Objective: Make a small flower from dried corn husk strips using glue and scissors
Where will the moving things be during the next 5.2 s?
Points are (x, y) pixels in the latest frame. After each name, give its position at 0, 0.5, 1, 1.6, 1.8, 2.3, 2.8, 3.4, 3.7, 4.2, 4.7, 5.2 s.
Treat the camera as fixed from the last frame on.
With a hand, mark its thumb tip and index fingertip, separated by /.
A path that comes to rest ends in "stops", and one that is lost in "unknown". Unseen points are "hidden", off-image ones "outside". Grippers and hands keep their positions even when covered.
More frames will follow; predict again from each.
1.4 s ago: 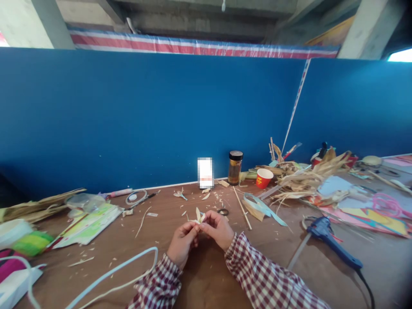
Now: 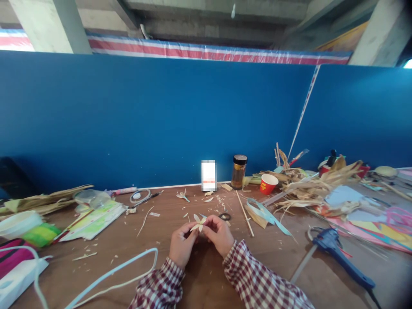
left hand: (201, 228)/(201, 224) (202, 228)/(204, 228) (201, 228)/(203, 232) (199, 227)/(202, 230) (198, 227)/(200, 229) (200, 228)/(201, 233) (201, 229)/(201, 237) (199, 229)/(203, 231) (200, 231)/(203, 233) (198, 229)/(202, 231) (197, 230)/(201, 230) (200, 230)/(203, 234)
right hand: (201, 227)/(204, 227) (202, 225)/(203, 227) (203, 225)/(202, 227) (202, 226)/(201, 228) (201, 227)/(200, 228) (205, 227)/(202, 215) (205, 227)/(203, 219) (212, 216)/(205, 223) (207, 222)/(206, 228) (209, 218)/(206, 227) (203, 226)/(204, 229) (203, 228)/(205, 230)

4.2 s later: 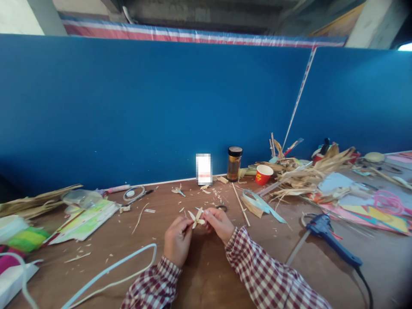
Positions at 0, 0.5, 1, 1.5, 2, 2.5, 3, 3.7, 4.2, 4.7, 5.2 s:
small corn husk flower: (196, 219) (195, 218) (197, 219) (197, 219) (197, 219) (196, 220) (193, 218) (191, 216) (192, 216) (190, 217) (188, 215)
right hand: (204, 212)/(201, 221) (198, 220)/(200, 223) (199, 221)/(201, 223) (197, 222)/(200, 221) (199, 222)/(200, 222) (197, 223)/(199, 221) (195, 225)/(196, 221) (195, 226)/(195, 221) (196, 224)/(196, 220) (197, 221)/(196, 221) (197, 224)/(197, 224)

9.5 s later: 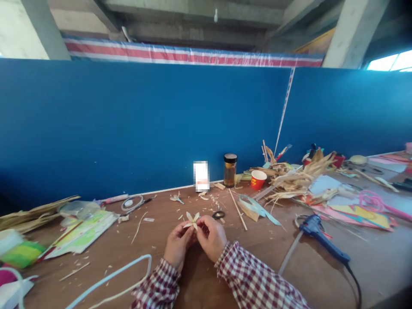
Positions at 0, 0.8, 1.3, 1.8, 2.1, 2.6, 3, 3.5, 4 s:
small corn husk flower: (192, 221) (194, 223) (194, 224) (194, 230) (196, 226) (197, 226) (195, 224) stops
right hand: (199, 228)/(196, 227) (200, 227)/(198, 229) (203, 222)/(201, 222) (198, 228)/(196, 225) (197, 232)/(195, 223) (195, 232)/(195, 221) (203, 219)/(196, 219) (199, 227)/(197, 215) (199, 226)/(200, 216)

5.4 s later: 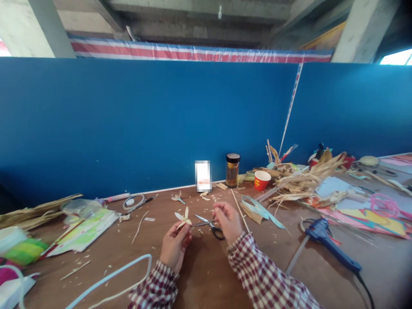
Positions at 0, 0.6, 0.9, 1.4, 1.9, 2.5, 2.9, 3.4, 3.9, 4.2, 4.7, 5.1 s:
small corn husk flower: (184, 220) (184, 220) (187, 219) (187, 219) (192, 220) (197, 223) stops
black-handled scissors: (210, 223) (211, 224) (207, 222) (197, 228) (199, 237) stops
left hand: (190, 226)/(186, 221) (188, 225)/(187, 222) (191, 225)/(190, 223) (191, 226)/(190, 221) (194, 228)/(193, 225) (199, 231)/(197, 230) (199, 231)/(196, 227) (198, 232)/(198, 229) (197, 232)/(199, 233) (198, 233)/(200, 234) (199, 231)/(200, 230) (199, 233)/(201, 235)
right hand: (216, 209)/(214, 207) (223, 219)/(220, 214) (220, 219)/(218, 216) (210, 228)/(211, 228) (202, 227)/(198, 229) (201, 226)/(199, 230) (201, 227)/(199, 228) stops

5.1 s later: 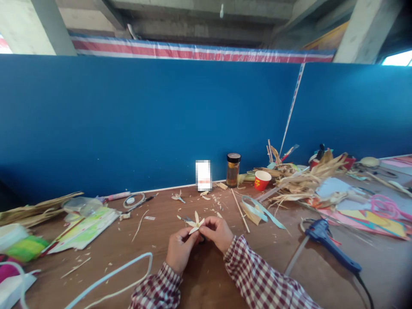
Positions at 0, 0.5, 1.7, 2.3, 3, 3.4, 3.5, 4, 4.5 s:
left hand: (199, 232)/(201, 235) (199, 232)/(202, 228) (198, 231)/(201, 233) (199, 232)/(202, 233) (195, 229)/(198, 226) (197, 230)/(198, 228) (197, 230)/(199, 228) (196, 230)/(198, 231) (195, 229)/(195, 236)

